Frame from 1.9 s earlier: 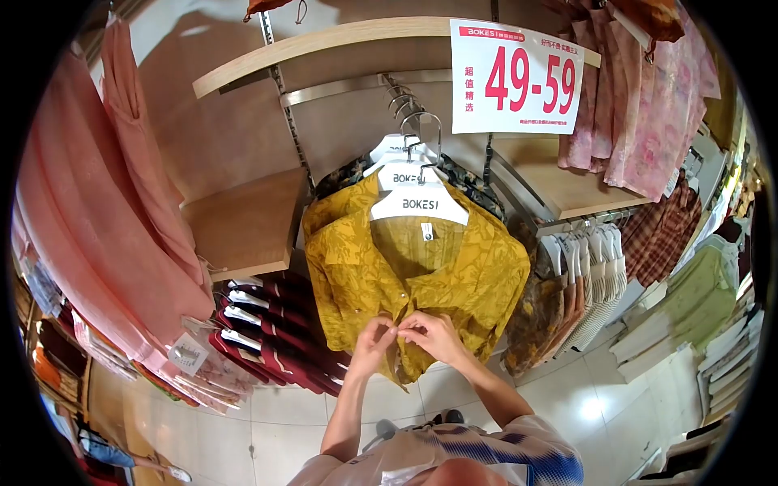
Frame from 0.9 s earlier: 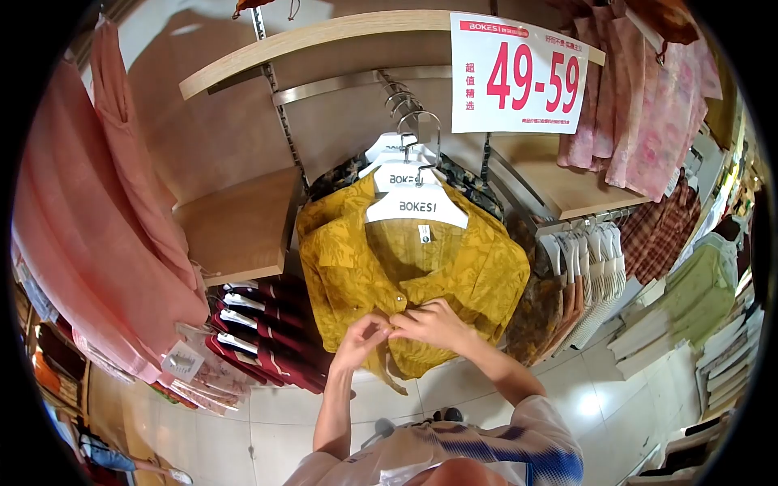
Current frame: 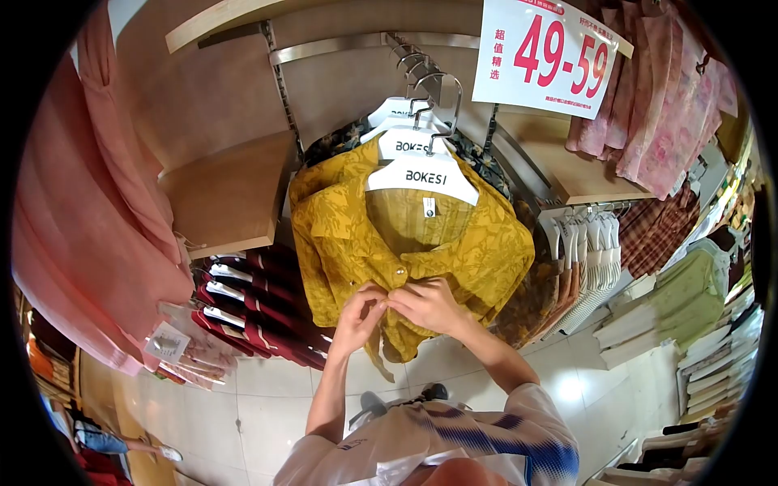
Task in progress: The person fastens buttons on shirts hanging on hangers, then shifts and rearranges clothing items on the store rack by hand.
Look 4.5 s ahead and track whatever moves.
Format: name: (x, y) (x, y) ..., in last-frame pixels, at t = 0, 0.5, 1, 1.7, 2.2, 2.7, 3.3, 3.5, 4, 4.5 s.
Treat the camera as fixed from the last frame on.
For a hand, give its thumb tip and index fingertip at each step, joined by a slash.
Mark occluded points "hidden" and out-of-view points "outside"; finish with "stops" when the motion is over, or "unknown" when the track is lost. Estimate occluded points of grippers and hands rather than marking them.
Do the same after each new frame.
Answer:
left hand: (386, 304)/(384, 298) (383, 306)/(382, 298) (381, 300)/(381, 294) (386, 299)/(381, 293) (386, 295)/(386, 287) (382, 292)/(382, 285) (390, 289)/(389, 285) (404, 293)/(393, 292) (400, 277)/(390, 274) (373, 292)/(373, 285)
right hand: (393, 302)/(397, 299) (390, 309)/(396, 304) (393, 303)/(399, 295) (398, 297)/(395, 276) (398, 293)/(401, 288) (456, 260)/(466, 248) (497, 225)/(514, 201) (499, 223)/(517, 200) (499, 275)/(509, 262) (400, 293)/(395, 279)

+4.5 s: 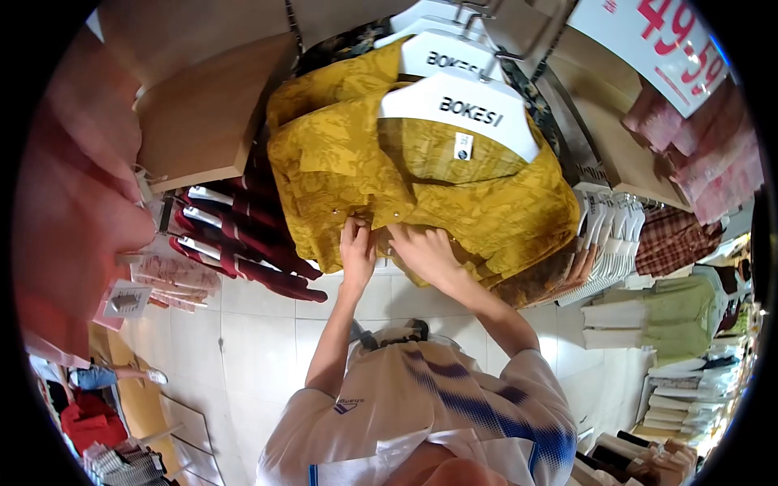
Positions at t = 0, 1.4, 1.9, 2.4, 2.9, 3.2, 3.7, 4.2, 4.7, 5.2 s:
left hand: (368, 233)/(368, 225) (384, 239)/(378, 233) (391, 238)/(386, 232) (391, 238)/(388, 233) (394, 238)/(389, 235) (396, 240)/(391, 235) (396, 242)/(391, 236) (400, 248)/(394, 238) stops
right hand: (399, 242)/(396, 223) (405, 249)/(400, 240) (402, 245)/(408, 240) (401, 242)/(408, 241) (403, 243)/(406, 239) (405, 243)/(406, 236) (403, 243)/(406, 236) (403, 242)/(416, 242) stops

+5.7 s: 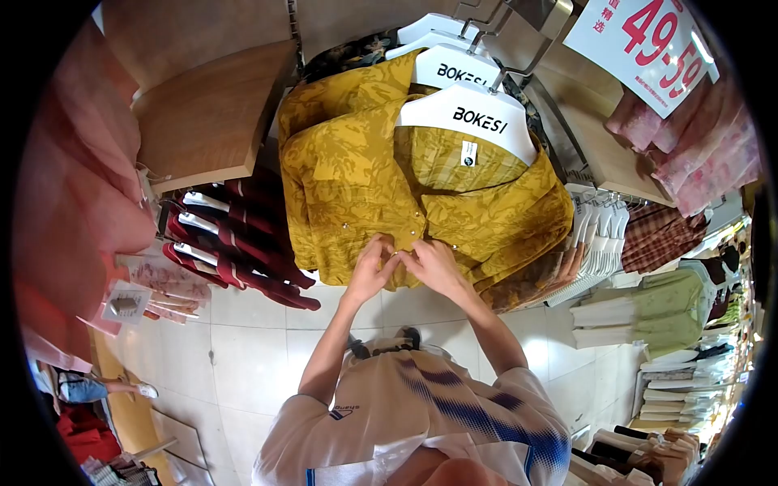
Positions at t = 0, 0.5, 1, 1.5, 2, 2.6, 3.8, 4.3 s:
left hand: (398, 256)/(391, 250) (398, 262)/(392, 249) (400, 263)/(390, 260) (395, 269)/(385, 265) (390, 260)/(384, 260) (380, 259)/(373, 262) (373, 262)/(368, 262) (378, 262)/(375, 264)
right hand: (402, 252)/(410, 251) (426, 255)/(424, 244) (404, 270)/(402, 257) (400, 271)/(404, 262) (407, 268)/(402, 258) (408, 256)/(400, 244) (389, 287)/(387, 272) (398, 280)/(388, 274)

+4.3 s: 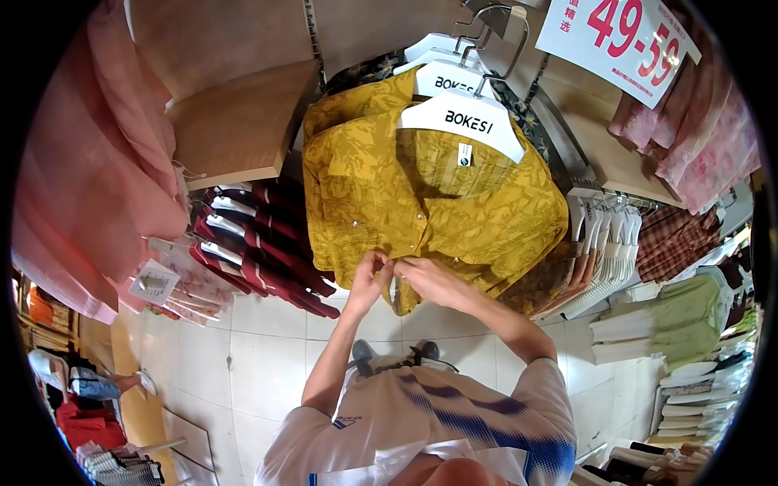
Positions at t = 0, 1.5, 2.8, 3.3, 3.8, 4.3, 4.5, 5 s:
left hand: (392, 262)/(389, 264) (399, 271)/(395, 268) (403, 278)/(398, 271) (393, 279)/(397, 268) (394, 271)/(399, 257) (391, 261)/(388, 255) stops
right hand: (410, 278)/(400, 273) (409, 273)/(411, 271) (416, 272)/(412, 263) (414, 270)/(411, 262) (408, 269)/(407, 260) (400, 262)/(401, 254) stops

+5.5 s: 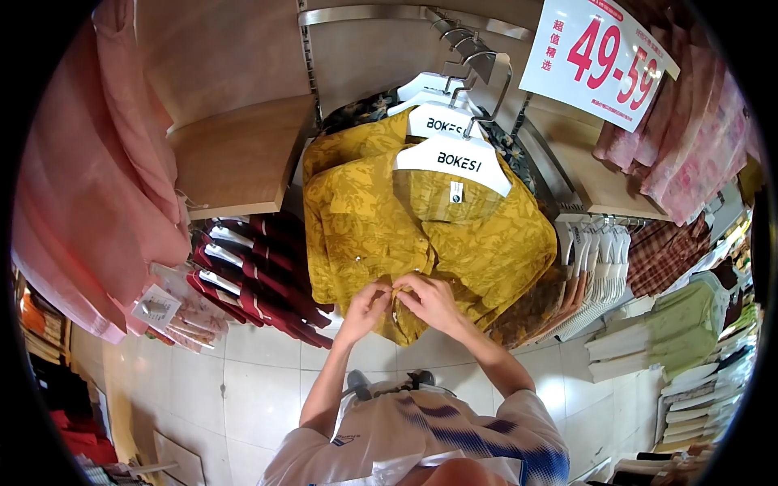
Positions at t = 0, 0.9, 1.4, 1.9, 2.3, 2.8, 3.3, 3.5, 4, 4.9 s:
mustard yellow patterned shirt on white hanger: (428, 241) (427, 239) (430, 242) (423, 238) (425, 235) (429, 284) (451, 361) (466, 368) (503, 370) (528, 292)
left hand: (389, 299)/(390, 292) (392, 308)/(388, 304) (385, 312)/(384, 308) (402, 325)/(391, 320) (405, 327)/(398, 321) (379, 386)/(385, 370) (454, 328)/(462, 311) (475, 333)/(484, 317) (552, 343)/(563, 316) (484, 358)/(478, 353)
right hand: (401, 293)/(401, 285) (433, 272)/(437, 253) (447, 251)/(453, 226) (514, 214)/(534, 197) (521, 225)/(540, 217) (534, 331)/(549, 316) (517, 422)/(537, 416) (536, 436)/(554, 422) (583, 419)/(593, 406) (582, 304)/(590, 292)

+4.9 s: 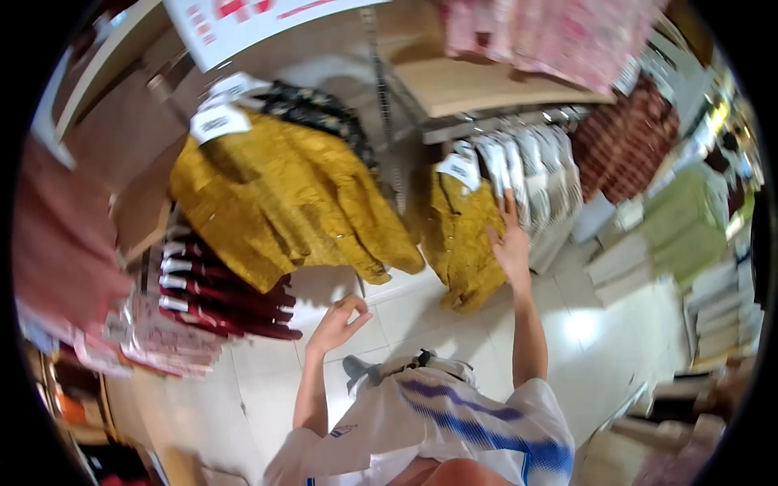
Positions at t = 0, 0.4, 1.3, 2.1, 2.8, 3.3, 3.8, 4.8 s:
mustard yellow patterned shirt on white hanger: (286, 200) (286, 200) (285, 201) (266, 221) (262, 225) (247, 219) (268, 208) (266, 206)
left hand: (371, 315)/(364, 310) (223, 222)/(215, 227) (204, 152)/(183, 158) (193, 182)/(171, 190) (197, 190)/(174, 201) (193, 222)/(166, 213) (256, 212)/(227, 224) (210, 241)/(204, 238)
right hand: (494, 227)/(503, 210) (487, 216)/(495, 197) (483, 227)/(490, 199) (393, 209)/(396, 182) (388, 220)/(391, 196) (337, 244)/(339, 223) (308, 208)/(334, 188) (349, 257)/(347, 246)

